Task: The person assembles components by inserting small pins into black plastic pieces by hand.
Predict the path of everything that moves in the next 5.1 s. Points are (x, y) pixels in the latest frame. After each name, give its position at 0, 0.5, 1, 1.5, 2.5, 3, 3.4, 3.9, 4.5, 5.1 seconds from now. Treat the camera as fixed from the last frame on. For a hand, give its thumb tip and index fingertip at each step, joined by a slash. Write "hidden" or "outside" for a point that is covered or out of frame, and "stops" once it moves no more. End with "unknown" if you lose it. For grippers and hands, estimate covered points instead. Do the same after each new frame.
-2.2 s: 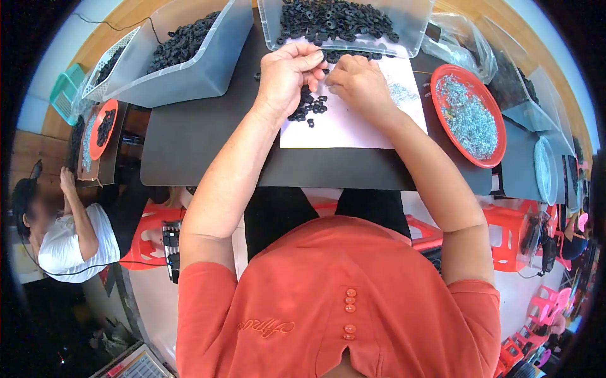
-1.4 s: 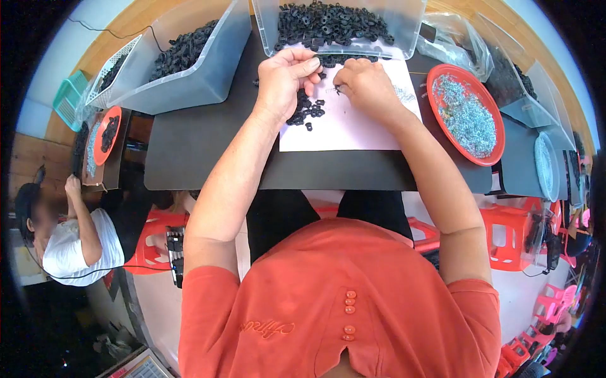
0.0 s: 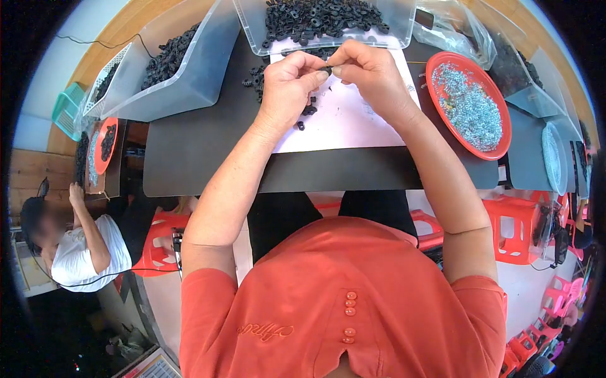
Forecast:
right hand: (337, 70)/(334, 68) (337, 61)/(330, 57) (338, 58)/(328, 56) (339, 57)/(332, 62) (333, 65)/(339, 67) (335, 65)/(333, 64) (340, 67)/(337, 67) (338, 68)/(335, 65) (336, 78)/(331, 64) (332, 73)/(331, 68)

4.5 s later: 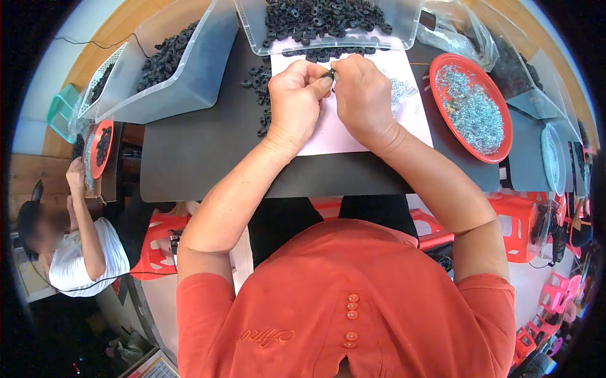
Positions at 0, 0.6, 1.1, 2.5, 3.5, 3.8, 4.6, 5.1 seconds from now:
small black plastic piece: (329, 75) (327, 74) (326, 61) hidden hidden hidden hidden hidden
small black plastic piece: hidden hidden hidden hidden hidden hidden (367, 87) (351, 89)
small metal pin: hidden hidden hidden hidden hidden (371, 32) (351, 46) (368, 44)
left hand: (330, 80)/(329, 80) (326, 78)/(324, 74) (324, 61)/(326, 63) (306, 86)/(303, 75) (351, 41)/(354, 48) (367, 33)/(374, 40) (339, 45)/(343, 47) (348, 96)/(345, 85)
right hand: (342, 80)/(336, 66) (338, 75)/(337, 70) (328, 71)/(334, 53) (351, 72)/(354, 65) (359, 48)/(355, 42) (383, 38)/(378, 34) (359, 52)/(360, 50) (372, 42)/(373, 39)

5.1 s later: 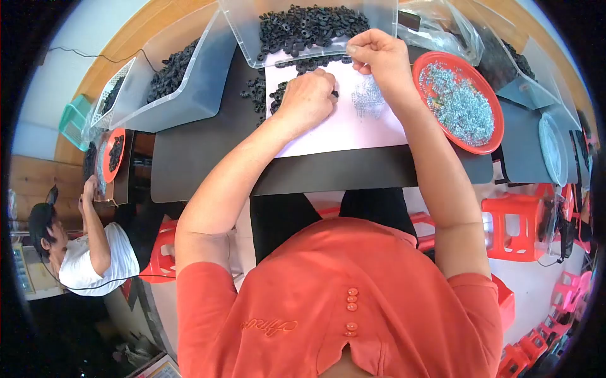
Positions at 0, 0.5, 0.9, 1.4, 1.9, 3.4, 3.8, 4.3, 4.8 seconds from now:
small black plastic piece: (335, 94) (321, 71) (320, 73) (317, 70) (315, 72) (308, 116) stops
small black plastic piece: hidden hidden hidden hidden hidden (304, 106) (313, 75) (316, 66) (314, 63)
small metal pin: (346, 50) (325, 64) (317, 65) (320, 58) (316, 66) hidden hidden hidden hidden
left hand: (333, 100)/(330, 90) (325, 75)/(322, 74) (321, 74)/(319, 73) (317, 72)/(315, 68) (317, 76)/(314, 72) (280, 58)/(284, 59) (292, 59)/(294, 61) (311, 65)/(312, 67) (314, 66)/(315, 65)
right hand: (349, 48)/(349, 46) (329, 63)/(330, 62) (323, 63)/(325, 62) (325, 55)/(326, 53) (322, 63)/(322, 62) (312, 103)/(308, 99) (316, 80)/(318, 74) (321, 67)/(319, 62) (326, 62)/(322, 68)

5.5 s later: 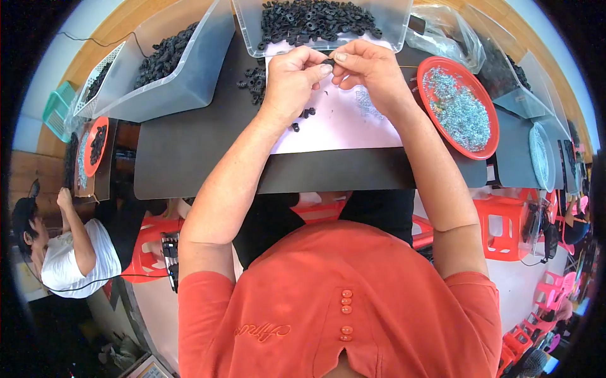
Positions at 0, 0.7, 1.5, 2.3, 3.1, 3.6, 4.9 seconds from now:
left hand: (329, 66)/(329, 63) (328, 65)/(329, 67) (329, 71)/(329, 69) (327, 74)/(327, 73) (323, 64)/(324, 66) (325, 60)/(332, 66) (419, 92)/(416, 77)
right hand: (338, 54)/(336, 61) (338, 58)/(332, 58) (340, 68)/(334, 65) (338, 67)/(336, 66) (320, 77)/(327, 62) (319, 78)/(335, 65) (444, 126)/(444, 122)

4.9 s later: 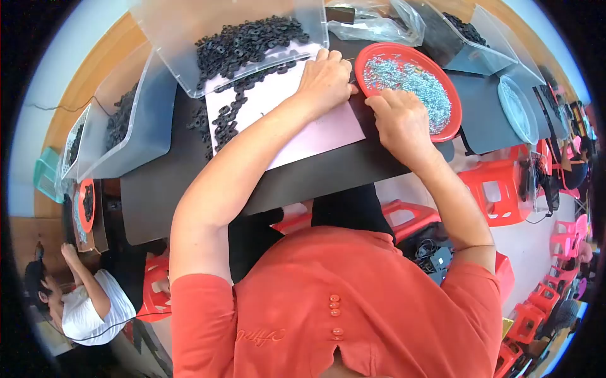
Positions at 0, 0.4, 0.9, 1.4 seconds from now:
left hand: (353, 85)/(347, 70) (347, 74)/(342, 70) (299, 80)/(297, 76) (251, 122)/(251, 113)

